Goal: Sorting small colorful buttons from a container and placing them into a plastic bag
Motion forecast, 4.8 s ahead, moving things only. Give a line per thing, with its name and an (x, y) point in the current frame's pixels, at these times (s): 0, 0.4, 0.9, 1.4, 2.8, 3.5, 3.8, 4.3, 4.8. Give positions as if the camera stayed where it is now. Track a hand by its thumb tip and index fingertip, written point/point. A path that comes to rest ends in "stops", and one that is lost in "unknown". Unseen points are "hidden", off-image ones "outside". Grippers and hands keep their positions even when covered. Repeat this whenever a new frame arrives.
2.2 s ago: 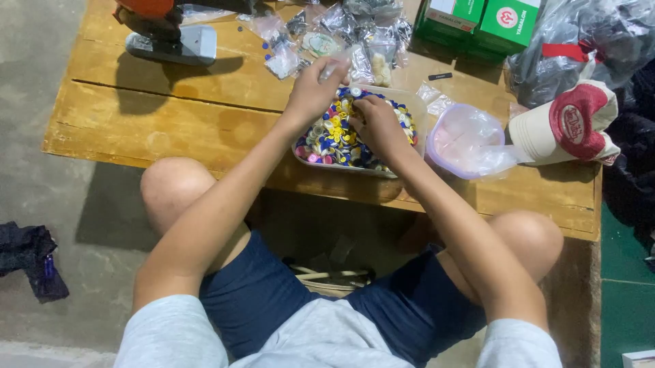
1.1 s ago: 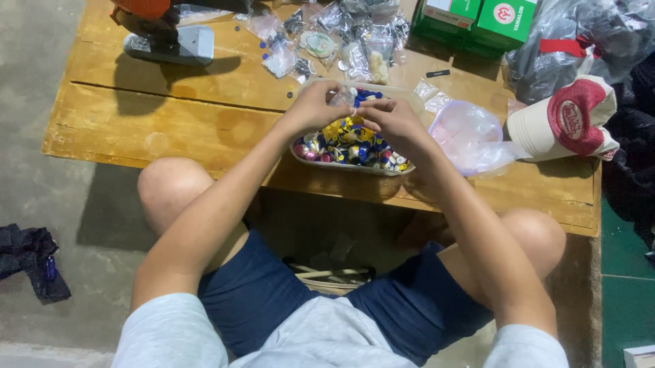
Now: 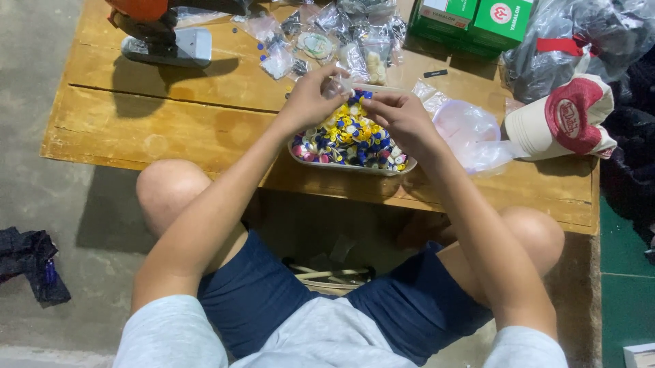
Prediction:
small clear plastic bag: (336, 87) (343, 100) (347, 110) (349, 113) (334, 77) (325, 97) (327, 104) (331, 95) (332, 89)
left hand: (349, 96)/(350, 81) (356, 114)/(350, 89) (357, 128)/(357, 103) (363, 130)/(357, 105) (339, 62)/(345, 67) (328, 114)/(323, 106) (329, 119)/(327, 108) (347, 108)/(342, 98) (352, 103)/(347, 91)
right hand: (360, 102)/(360, 109) (374, 115)/(367, 118) (371, 108)/(358, 101) (370, 116)/(358, 87) (367, 106)/(357, 102) (337, 124)/(339, 111) (338, 122)/(335, 112) (350, 111)/(344, 102) (359, 93)/(356, 96)

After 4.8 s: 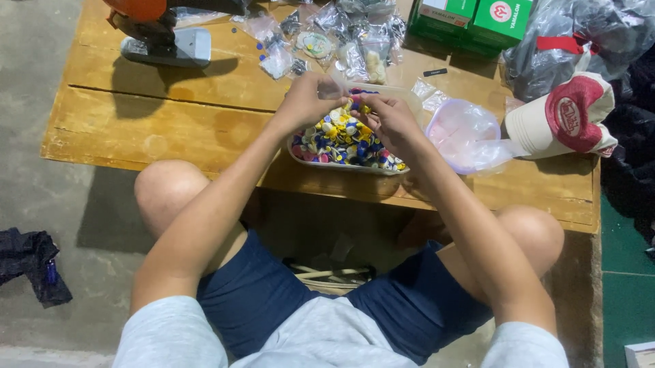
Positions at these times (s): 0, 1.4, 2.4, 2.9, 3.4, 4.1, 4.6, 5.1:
small clear plastic bag: (332, 88) (335, 91) (344, 102) (349, 103) (345, 102) (345, 105) (347, 110) (350, 108)
left hand: (352, 102)/(346, 90) (356, 105)/(349, 96) (358, 118)/(351, 108) (359, 114)/(360, 103) (362, 121)/(356, 98) (362, 119)/(352, 100) (362, 129)/(356, 105) (367, 128)/(359, 108)
right hand: (358, 92)/(355, 95) (355, 96)/(351, 95) (352, 93)/(353, 87) (357, 99)/(356, 92) (362, 101)/(351, 92) (365, 100)/(360, 85) (356, 108)/(358, 99) (362, 99)/(359, 95)

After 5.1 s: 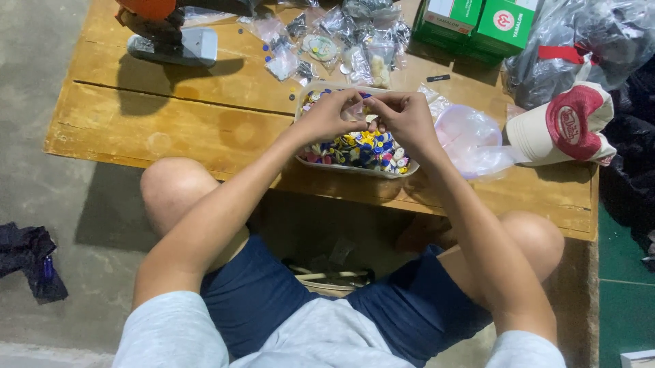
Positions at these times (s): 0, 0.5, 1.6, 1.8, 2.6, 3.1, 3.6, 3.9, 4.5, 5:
small clear plastic bag: (355, 110) (355, 112) (356, 108) (355, 106) (359, 115) (342, 73) (342, 89) (344, 96) (343, 99) (339, 90)
left hand: (372, 131)/(364, 111) (371, 133)/(365, 108) (377, 127)/(366, 106) (375, 128)/(363, 111) (378, 131)/(369, 124) (352, 64)/(351, 82) (361, 101)/(351, 99) (360, 107)/(348, 104) (359, 112)/(357, 105) (362, 105)/(359, 98)
right hand: (368, 102)/(365, 98) (368, 110)/(364, 97) (379, 99)/(370, 75) (371, 101)/(362, 83) (366, 101)/(353, 88) (392, 103)/(380, 95) (365, 137)/(355, 123) (364, 134)/(356, 129) (362, 110)/(360, 100) (359, 101)/(361, 92)

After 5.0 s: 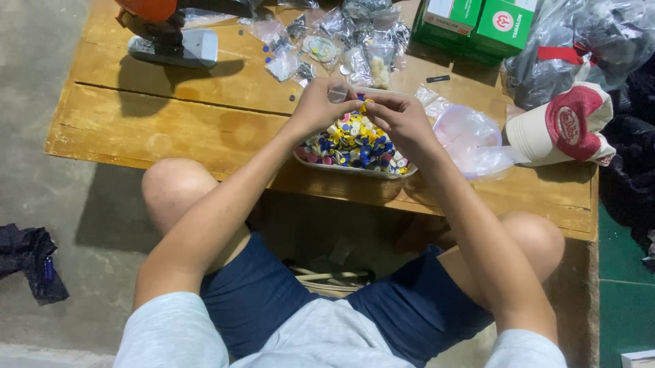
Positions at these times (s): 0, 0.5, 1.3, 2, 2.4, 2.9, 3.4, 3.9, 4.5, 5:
small clear plastic bag: (339, 91) (340, 90) (341, 88) (343, 93) (353, 109) (351, 109) (353, 112) (354, 106) (339, 128) (335, 120)
left hand: (362, 106)/(359, 99) (364, 106)/(361, 100) (364, 102)/(361, 93) (359, 102)/(353, 101) (367, 131)/(364, 103) (372, 127)/(367, 102) (368, 128)/(369, 105) (372, 122)/(368, 112) (338, 139)/(341, 124) (330, 129)/(334, 116)
right hand: (359, 102)/(361, 93) (366, 107)/(365, 98) (367, 103)/(363, 96) (374, 101)/(372, 89) (365, 100)/(366, 87) (375, 113)/(363, 87) (362, 112)/(363, 88) (389, 94)/(381, 83) (362, 139)/(359, 129) (363, 137)/(360, 128)

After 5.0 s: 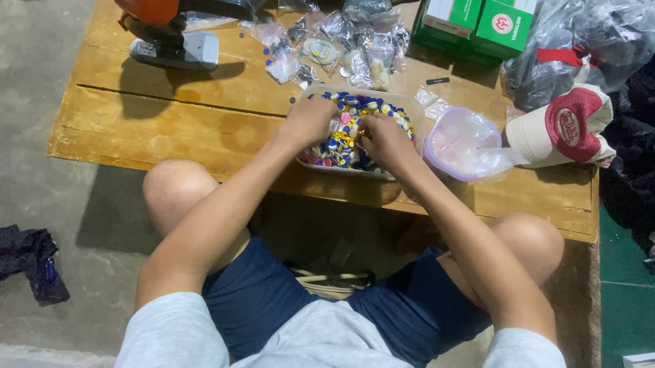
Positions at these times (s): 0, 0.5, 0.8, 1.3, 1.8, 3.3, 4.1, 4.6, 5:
small clear plastic bag: (335, 122) (328, 121) (328, 120) (327, 121) (329, 106) (354, 114) (356, 114) (359, 115) (360, 105)
small yellow button: hidden hidden hidden hidden (340, 120) (368, 103) hidden hidden hidden
left hand: (330, 131)/(334, 119) (320, 132)/(323, 118) (314, 126)/(318, 120) (321, 128)/(318, 118) (336, 118)/(334, 113) (368, 134)/(370, 89) (370, 135)/(370, 92) (371, 133)/(376, 88) (374, 130)/(372, 90)
right hand: (363, 139)/(359, 130) (342, 136)/(338, 124) (329, 138)/(332, 127) (330, 136)/(333, 139) (337, 125)/(338, 114) (377, 113)/(364, 98) (364, 114)/(357, 95) (374, 105)/(371, 89) (365, 101)/(373, 103)

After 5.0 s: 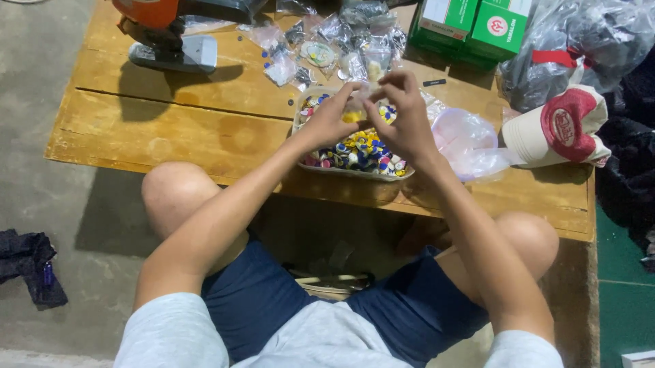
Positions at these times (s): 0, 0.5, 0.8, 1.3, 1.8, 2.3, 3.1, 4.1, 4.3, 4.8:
small clear plastic bag: (357, 106) (333, 78) (335, 87) (349, 119) (355, 129) (360, 131) (351, 113) (348, 107) (344, 101) (348, 100)
small yellow button: hidden hidden hidden hidden hidden hidden hidden (362, 119) (368, 108) (371, 103)
left hand: (372, 131)/(369, 91) (349, 82)/(337, 81) (350, 91)/(350, 84) (351, 135)/(352, 119) (353, 140)/(356, 128) (356, 138)/(360, 130) (355, 122)/(354, 114) (360, 116)/(355, 112) (359, 112)/(350, 100) (366, 109)/(363, 106)
right hand: (363, 102)/(371, 104) (371, 140)/(366, 134) (362, 145)/(360, 135) (365, 134)/(361, 129) (370, 133)/(367, 129) (372, 130)/(371, 125) (373, 135)/(365, 131) (361, 130)/(359, 128) (365, 113)/(367, 108) (365, 110)/(367, 104)

